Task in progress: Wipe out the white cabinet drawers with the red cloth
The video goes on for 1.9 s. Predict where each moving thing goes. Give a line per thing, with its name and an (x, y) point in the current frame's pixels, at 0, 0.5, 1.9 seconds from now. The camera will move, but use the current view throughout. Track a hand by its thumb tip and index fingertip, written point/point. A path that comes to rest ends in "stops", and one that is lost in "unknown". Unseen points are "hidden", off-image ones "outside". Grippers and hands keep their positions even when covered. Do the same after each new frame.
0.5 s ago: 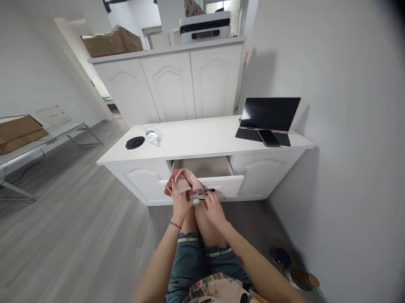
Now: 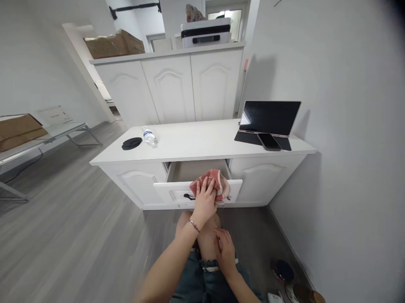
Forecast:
red patterned cloth: (211, 183) (228, 196) (167, 197)
left hand: (215, 200)/(218, 189) (226, 205)/(231, 196) (165, 206)/(170, 202)
right hand: (218, 237)/(212, 230) (222, 245)/(218, 240) (207, 247)/(202, 244)

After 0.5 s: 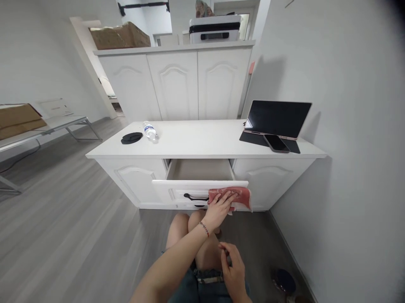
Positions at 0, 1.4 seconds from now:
red patterned cloth: (232, 199) (166, 196)
left hand: (229, 208)/(235, 198) (163, 206)/(168, 202)
right hand: (224, 252)/(219, 246) (207, 253)/(201, 249)

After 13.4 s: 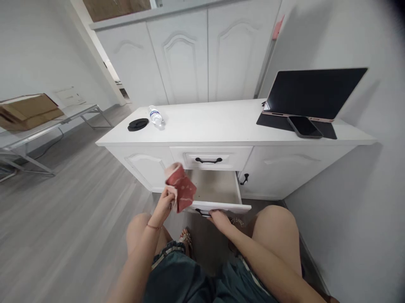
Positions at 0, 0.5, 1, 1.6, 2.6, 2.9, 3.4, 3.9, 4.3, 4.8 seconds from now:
red patterned cloth: (181, 187) (162, 230) (184, 206) (201, 187) (224, 195) (227, 201) (232, 199) (222, 200) (211, 201) (192, 197)
white drawer with black handle: (209, 208) (210, 197) (210, 190) stops
left hand: (175, 197)/(175, 193) (147, 232)/(152, 227) unknown
right hand: (210, 218)/(211, 216) (211, 205)/(209, 203) (212, 204)/(209, 196) (216, 210)/(210, 199) (233, 206)/(227, 204) (238, 188)/(234, 183) (238, 191)/(233, 185) stops

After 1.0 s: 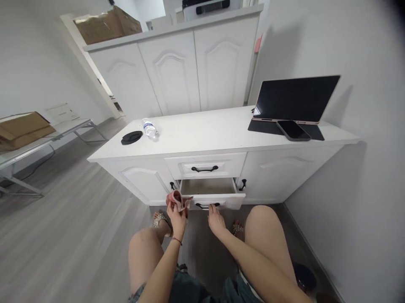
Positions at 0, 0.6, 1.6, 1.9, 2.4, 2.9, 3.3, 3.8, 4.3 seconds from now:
red patterned cloth: (182, 220) (200, 197) (224, 204) (227, 210) (232, 207) (221, 209) (210, 211) (190, 209) hidden
right hand: (212, 214)/(208, 206) (216, 221)/(209, 209) (233, 216)/(227, 214) (237, 196)/(232, 191) (237, 198)/(232, 193) stops

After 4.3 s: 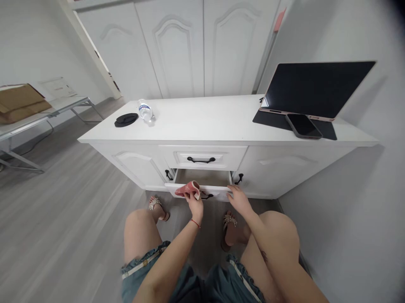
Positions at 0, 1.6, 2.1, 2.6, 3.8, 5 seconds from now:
red patterned cloth: hidden (151, 214) hidden hidden (202, 253) (197, 257)
white drawer with black handle: (204, 191) hidden (201, 179) stops

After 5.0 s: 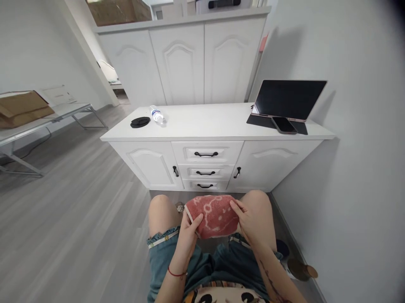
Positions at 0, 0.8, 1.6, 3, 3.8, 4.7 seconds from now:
red patterned cloth: (213, 215) (201, 215) (200, 200) (205, 195) (204, 206) (181, 219)
white drawer with black handle: (206, 152) (206, 152) (206, 152) (206, 152) (206, 152) (208, 164)
left hand: (201, 213)/(196, 203) (188, 209)/(190, 203) (193, 198)/(189, 191) (193, 189)/(190, 185) (187, 200)/(191, 195) (167, 213)/(178, 209)
right hand: (230, 201)/(224, 199) (224, 204)/(221, 204) (221, 194)/(219, 190) (222, 186)/(221, 180) (214, 183)/(212, 181) (205, 170)/(205, 171)

